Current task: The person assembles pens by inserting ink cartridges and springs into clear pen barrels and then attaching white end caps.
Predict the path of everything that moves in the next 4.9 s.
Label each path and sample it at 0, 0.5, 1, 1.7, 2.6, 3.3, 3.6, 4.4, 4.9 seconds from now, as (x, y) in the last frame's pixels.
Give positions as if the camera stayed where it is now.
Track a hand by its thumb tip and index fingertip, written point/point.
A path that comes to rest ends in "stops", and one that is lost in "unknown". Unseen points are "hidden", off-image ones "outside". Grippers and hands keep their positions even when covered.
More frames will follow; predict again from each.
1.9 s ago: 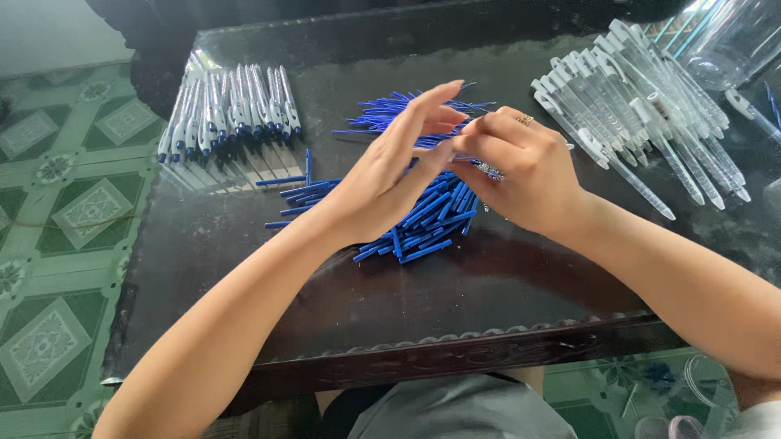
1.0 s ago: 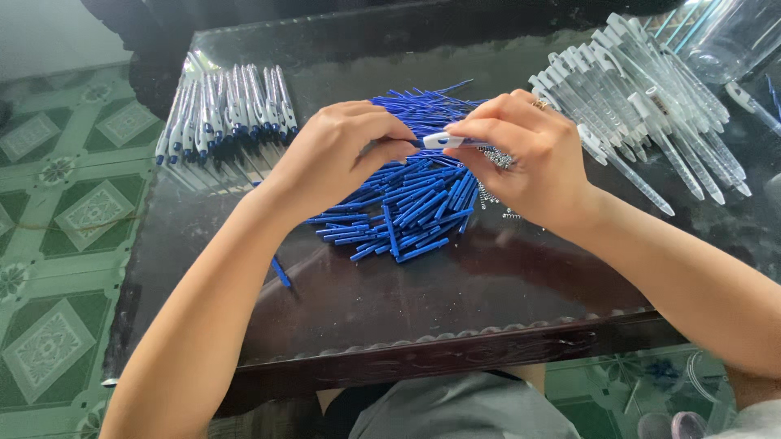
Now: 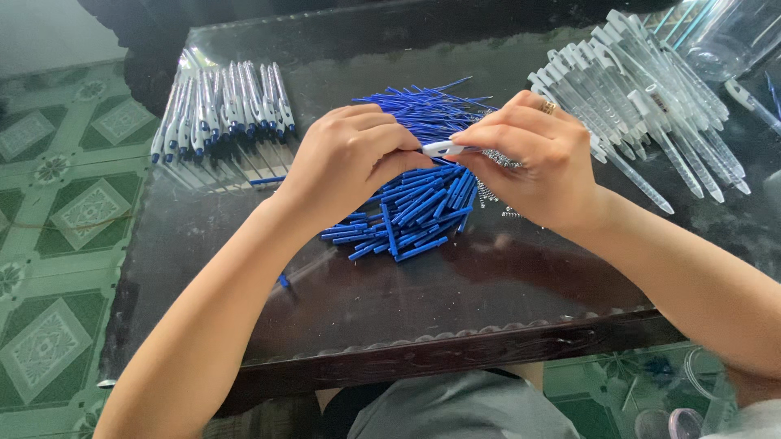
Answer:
clear pen with white clip: (464, 149) (353, 61) hidden hidden hidden hidden hidden hidden hidden
clear pen barrel with white clip: hidden hidden hidden hidden (532, 127) (530, 112) (523, 116) (567, 129) (558, 129)
left hand: (431, 158)/(411, 158) (299, 89)/(299, 103) (220, 93)/(213, 87) (251, 77)/(241, 83) (336, 114)/(319, 119) (395, 140)/(375, 151) (422, 171)/(400, 170) (417, 169)/(393, 169) (425, 175)/(402, 175)
right hand: (446, 149)/(455, 141) (471, 109)/(481, 43) (505, 78)/(510, 43) (546, 114)/(548, 92) (499, 155)/(508, 155) (503, 125)/(503, 128) (492, 130)/(485, 123) (561, 176)/(553, 160) (542, 159)/(540, 167)

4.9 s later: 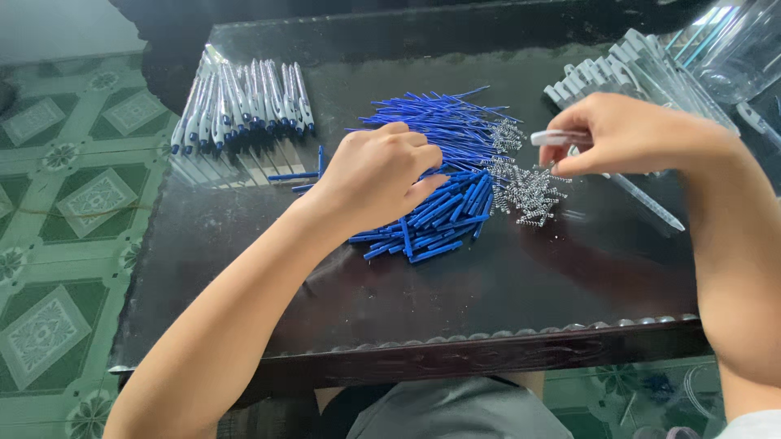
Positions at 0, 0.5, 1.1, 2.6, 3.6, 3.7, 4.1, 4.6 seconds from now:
clear pen barrel with white clip: (574, 139) (577, 134) (578, 124) (511, 153) (505, 127) (495, 126) (503, 133) (502, 138)
thin blue ink cartridge: hidden hidden hidden hidden (410, 143) (405, 136) (401, 122) (428, 127)
left hand: (442, 178)/(419, 177) (439, 182)/(416, 181) (440, 182)/(417, 179) (465, 162)/(443, 166) (395, 135)/(390, 135) (389, 129)/(381, 132) (372, 110)/(370, 118) (390, 119)/(385, 121)
right hand: (557, 168)/(554, 176) (547, 158)/(553, 174) (553, 146)/(549, 152) (489, 168)/(466, 156) (501, 121)/(468, 113) (513, 134)/(470, 115) (510, 131)/(485, 135) (499, 139)/(468, 131)

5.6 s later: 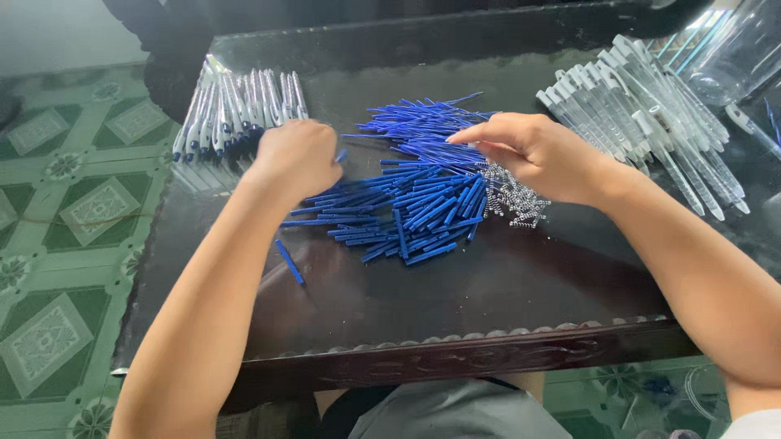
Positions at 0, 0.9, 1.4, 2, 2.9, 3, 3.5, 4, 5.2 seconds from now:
clear pen barrel with white clip: (491, 146) (490, 146) (486, 145) (487, 161) (263, 99) (262, 102) hidden hidden hidden
clear pen barrel with white clip: hidden hidden hidden (615, 183) (615, 183) (615, 183) (618, 180) (605, 187) (582, 131)
blue plastic tube: (340, 156) (386, 141) (405, 147) (440, 157) hidden hidden hidden hidden hidden
left hand: (333, 171)/(317, 165) (380, 144)/(373, 140) (418, 147)/(421, 148) (454, 167)/(465, 117) (256, 108)/(251, 106) (262, 109)/(251, 111) (279, 104)/(255, 107) (303, 84)/(287, 91) (340, 99)/(324, 104)
right hand: (482, 145)/(452, 141) (487, 142)/(453, 139) (468, 155)/(453, 122) (468, 176)/(473, 135) (528, 104)/(531, 74) (535, 112)/(548, 93) (590, 158)/(574, 143) (551, 159)/(558, 151) (551, 168)/(566, 170)

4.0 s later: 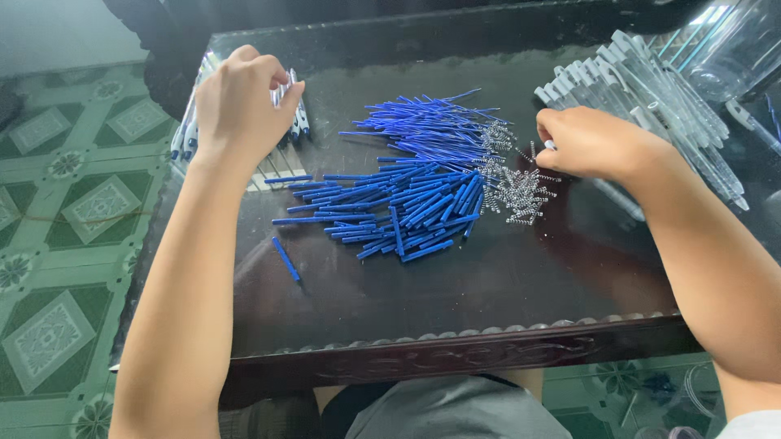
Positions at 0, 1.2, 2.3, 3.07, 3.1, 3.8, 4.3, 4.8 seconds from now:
clear pen barrel with white clip: (603, 187) (580, 129) (489, 149) (496, 119) (497, 114) (500, 130) (487, 146) (487, 146)
thin blue ink cartridge: (371, 134) (371, 134) hidden hidden hidden (389, 122) (433, 142) (437, 142)
small metal spring: (525, 155) (538, 161) (456, 141) hidden hidden hidden hidden hidden
left hand: (299, 83)/(283, 90) (337, 97)/(320, 103) (443, 138)/(423, 146) (368, 136)/(374, 118) (367, 137)/(371, 122) (357, 120)/(359, 123) (403, 135)/(404, 143) (405, 133)/(405, 142)
right hand: (550, 157)/(557, 149) (550, 167)/(564, 168) (472, 161)/(443, 110) (488, 128)/(472, 78) (492, 124)/(476, 75) (490, 145)/(469, 117) (473, 161)/(448, 124) (479, 160)/(451, 129)

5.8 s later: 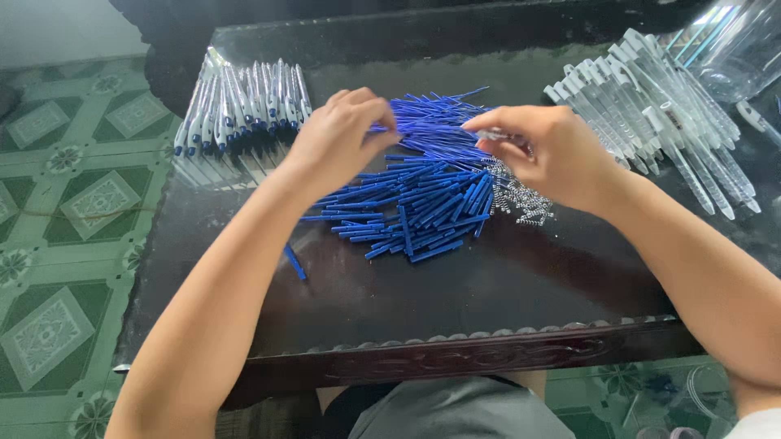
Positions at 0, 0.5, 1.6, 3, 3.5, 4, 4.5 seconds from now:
clear pen barrel with white clip: (504, 137) (513, 131) (513, 127) (507, 147) (489, 132) (478, 143) (478, 149)
blue plastic tube: (404, 157) hidden (393, 126) hidden hidden hidden hidden
left hand: (394, 135)/(389, 135) (371, 149)/(367, 145) (374, 122)/(378, 129) (425, 154)/(435, 152) (415, 138)/(438, 127) (450, 158)/(464, 115) (454, 165)/(457, 133)
right hand: (485, 153)/(468, 129) (499, 141)/(490, 131) (495, 137)/(485, 123) (491, 157)/(489, 148) (487, 141)/(483, 117) (477, 147)/(482, 138) (476, 150)/(477, 143)

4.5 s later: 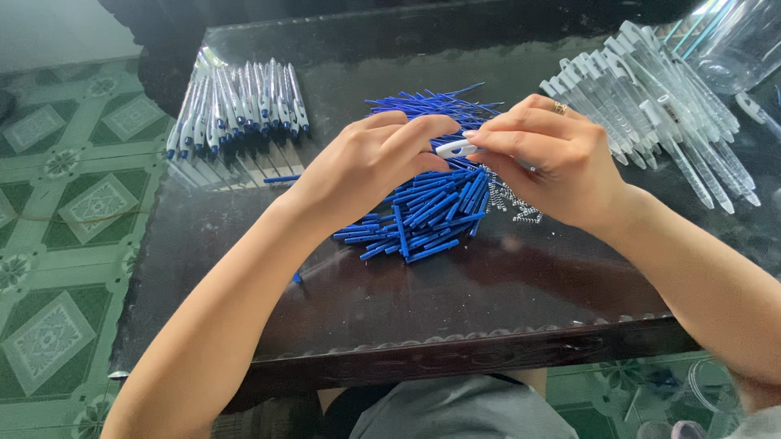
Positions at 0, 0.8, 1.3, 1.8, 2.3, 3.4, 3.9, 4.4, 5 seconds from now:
clear pen barrel with white clip: hidden hidden hidden hidden hidden hidden (553, 101) (538, 130) (481, 145)
small metal spring: hidden hidden hidden hidden hidden (526, 152) (526, 152) (525, 152) (488, 140)
left hand: (449, 164)/(451, 132) (452, 161)/(440, 144) (447, 166)/(448, 134) (448, 161)/(447, 159) (250, 91)/(225, 109) (283, 80)/(265, 108) (326, 92)/(308, 114) (340, 105)/(321, 124) (458, 157)/(459, 166)
right hand: (471, 149)/(472, 141) (476, 150)/(477, 149) (470, 152)/(476, 126) (460, 169)/(472, 140) (502, 108)/(511, 65) (582, 122)/(577, 113) (554, 116)/(556, 106) (529, 153)/(544, 159) (467, 163)/(465, 184)

